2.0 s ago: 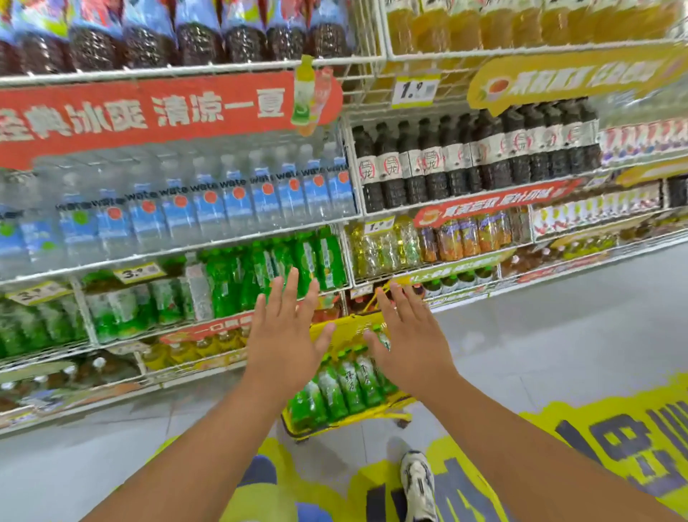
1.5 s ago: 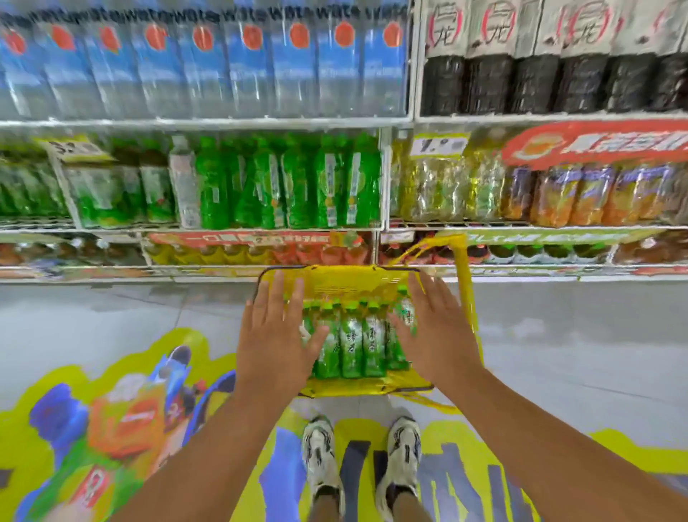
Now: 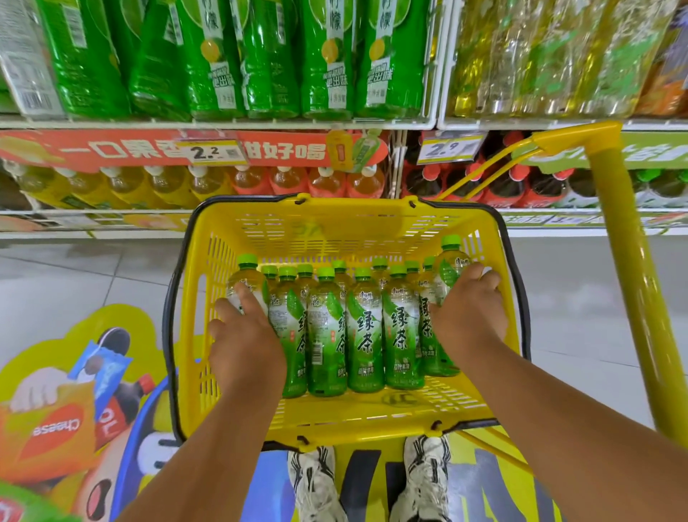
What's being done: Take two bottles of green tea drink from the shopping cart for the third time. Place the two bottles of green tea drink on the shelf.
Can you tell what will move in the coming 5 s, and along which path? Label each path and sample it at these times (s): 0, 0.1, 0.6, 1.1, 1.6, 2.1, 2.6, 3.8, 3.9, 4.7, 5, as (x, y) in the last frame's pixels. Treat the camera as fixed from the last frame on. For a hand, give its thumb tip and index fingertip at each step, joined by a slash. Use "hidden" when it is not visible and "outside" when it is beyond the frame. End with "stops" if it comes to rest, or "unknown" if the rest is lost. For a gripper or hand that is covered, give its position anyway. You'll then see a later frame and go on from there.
green tea bottle: (253, 321) (253, 322) (280, 316) (275, 257) hidden hidden hidden hidden hidden hidden hidden
green tea bottle: (451, 301) (451, 303) (446, 296) (521, 280) hidden hidden hidden hidden hidden hidden outside
left hand: (258, 342)/(232, 284) (254, 342)/(223, 283) (292, 296)/(270, 284) (295, 249)/(265, 219) unknown
right hand: (434, 311)/(480, 269) (437, 311)/(476, 273) (426, 295)/(448, 258) (495, 270)/(529, 207) unknown

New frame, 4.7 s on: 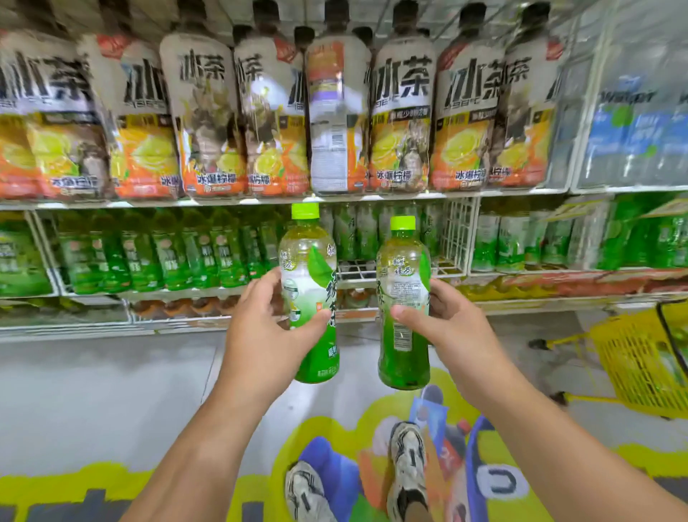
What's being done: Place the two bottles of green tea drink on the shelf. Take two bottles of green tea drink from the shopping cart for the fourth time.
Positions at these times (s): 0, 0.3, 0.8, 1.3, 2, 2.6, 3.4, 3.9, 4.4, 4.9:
green tea bottle: (311, 294) (326, 287) (343, 239) (341, 227) (341, 229) (349, 234) (349, 234) hidden hidden hidden
green tea bottle: (403, 303) (386, 297) (374, 247) (366, 228) (361, 230) (364, 234) (364, 234) hidden hidden hidden
left hand: (331, 312)/(300, 273) (340, 299)/(314, 272) (345, 250)/(338, 239) (347, 234)/(322, 223) (349, 236)/(323, 218) (340, 251)/(328, 230) (405, 276)/(367, 222) unknown
right hand: (395, 315)/(401, 289) (379, 304)/(383, 283) (365, 248)/(375, 235) (357, 226)/(374, 211) (353, 227)/(372, 217) (361, 236)/(374, 219) (426, 267)/(435, 216) unknown

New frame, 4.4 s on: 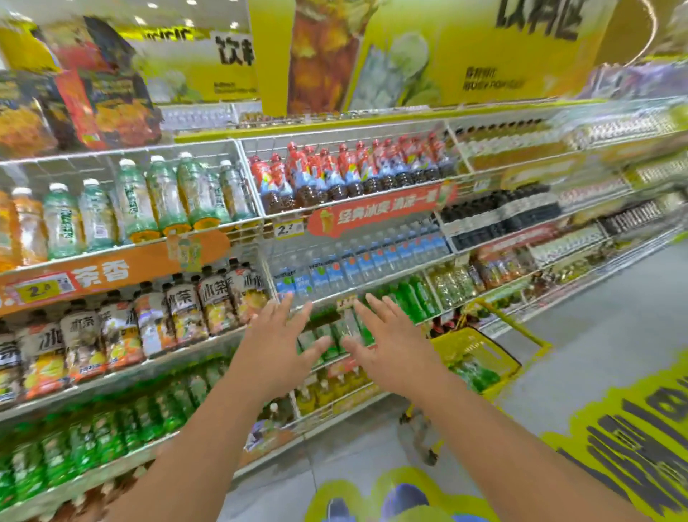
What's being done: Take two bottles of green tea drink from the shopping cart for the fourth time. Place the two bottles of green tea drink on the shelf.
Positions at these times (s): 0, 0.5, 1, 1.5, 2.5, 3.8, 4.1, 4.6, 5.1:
green tea bottle: hidden hidden (444, 396) (444, 396) (444, 396) (447, 397) (447, 379) (464, 317) (499, 231)
green tea bottle: hidden hidden (456, 389) (456, 389) (456, 389) (458, 391) (460, 377) (480, 313) (514, 227)
left hand: (329, 332)/(311, 294) (507, 313)/(478, 280) (514, 248)/(495, 226) (485, 255)/(465, 241) (451, 355)/(432, 353) (451, 387)/(442, 390) (451, 371)/(441, 371) (470, 309)/(460, 309) (506, 217)/(488, 220)
right hand: (343, 333)/(355, 295) (529, 317)/(528, 287) (523, 260)/(527, 242) (497, 258)/(493, 246) (456, 354)/(448, 344) (458, 389)/(454, 385) (459, 373)/(459, 369) (481, 309)/(477, 306) (520, 215)/(509, 218)

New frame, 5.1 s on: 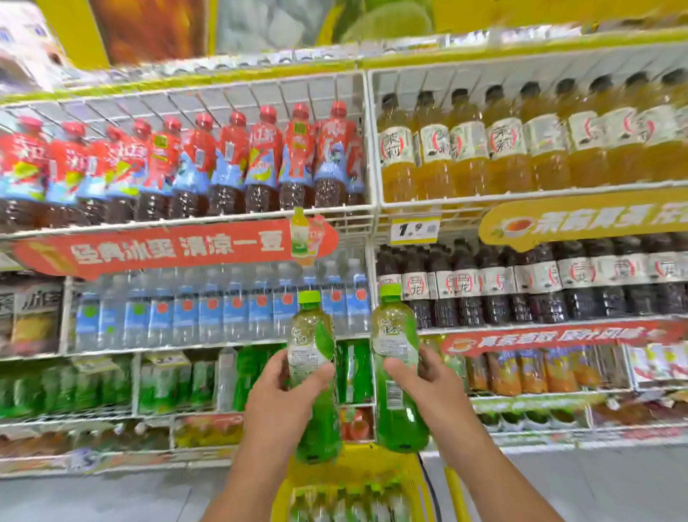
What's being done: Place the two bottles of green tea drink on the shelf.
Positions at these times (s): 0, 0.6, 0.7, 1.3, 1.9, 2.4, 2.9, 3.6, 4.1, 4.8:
green tea bottle: (314, 377) (237, 284) (206, 295) outside outside outside outside outside outside (21, 405)
green tea bottle: (398, 368) (362, 264) (335, 269) outside outside outside outside outside outside (42, 410)
left hand: (329, 355)/(305, 340) (251, 253)/(231, 239) (224, 261)/(205, 246) outside outside outside outside outside outside (27, 401)/(29, 394)
right hand: (385, 357)/(392, 342) (335, 241)/(346, 225) (309, 247)/(320, 232) outside/(13, 285) outside outside outside outside outside (35, 408)/(50, 401)

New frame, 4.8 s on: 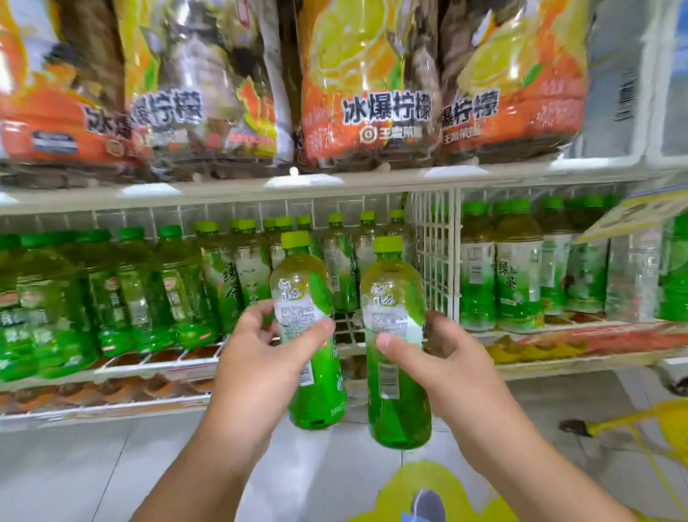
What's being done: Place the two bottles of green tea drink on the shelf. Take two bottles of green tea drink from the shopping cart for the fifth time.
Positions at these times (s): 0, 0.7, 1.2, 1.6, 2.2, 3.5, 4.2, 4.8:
green tea bottle: (307, 332) (324, 262) (329, 273) (324, 270) (326, 271) hidden hidden hidden
green tea bottle: (396, 343) (371, 257) (365, 268) (360, 268) (361, 269) hidden hidden hidden
left hand: (331, 322)/(302, 304) (344, 251)/(305, 245) (346, 268)/(306, 257) (340, 265)/(311, 276) (323, 300)/(304, 268) unknown
right hand: (379, 339)/(388, 319) (352, 253)/(370, 235) (348, 265)/(370, 255) (343, 267)/(376, 254) (362, 287)/(380, 251) unknown

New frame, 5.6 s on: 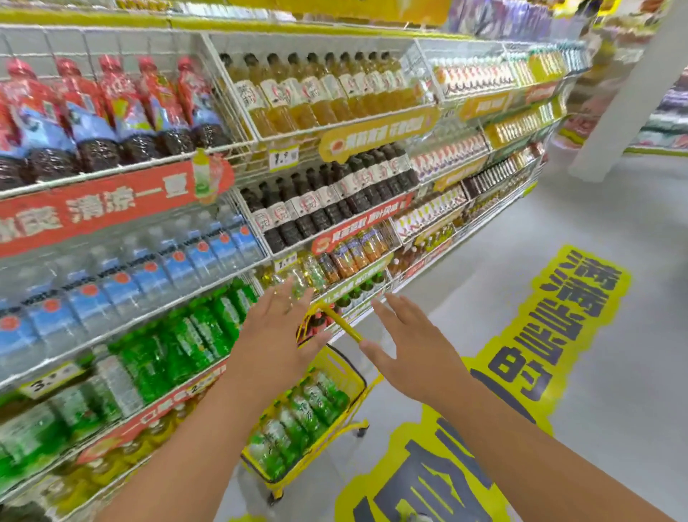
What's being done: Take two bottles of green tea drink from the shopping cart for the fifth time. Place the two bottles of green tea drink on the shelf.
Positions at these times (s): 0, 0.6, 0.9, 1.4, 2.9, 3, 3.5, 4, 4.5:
green tea bottle: hidden (308, 409) (308, 409) (308, 409) (301, 407) (299, 401) (294, 348) (304, 240) (341, 133)
green tea bottle: hidden (320, 395) (320, 395) (320, 395) (316, 396) (315, 391) (318, 334) (330, 232) (364, 137)
left hand: (329, 327)/(309, 282) (319, 301)/(287, 291) (307, 324)/(277, 319) (308, 371)/(285, 371) (309, 401)/(288, 409) (306, 396)/(286, 402) (300, 343)/(270, 347) (311, 240)/(264, 238) (345, 131)/(278, 124)
right hand: (362, 335)/(373, 292) (345, 297)/(335, 274) (322, 315)/(316, 294) (311, 368)/(306, 348) (311, 401)/(318, 394) (312, 396)/(316, 388) (310, 337)/(310, 334) (318, 231)/(314, 230) (358, 132)/(339, 139)

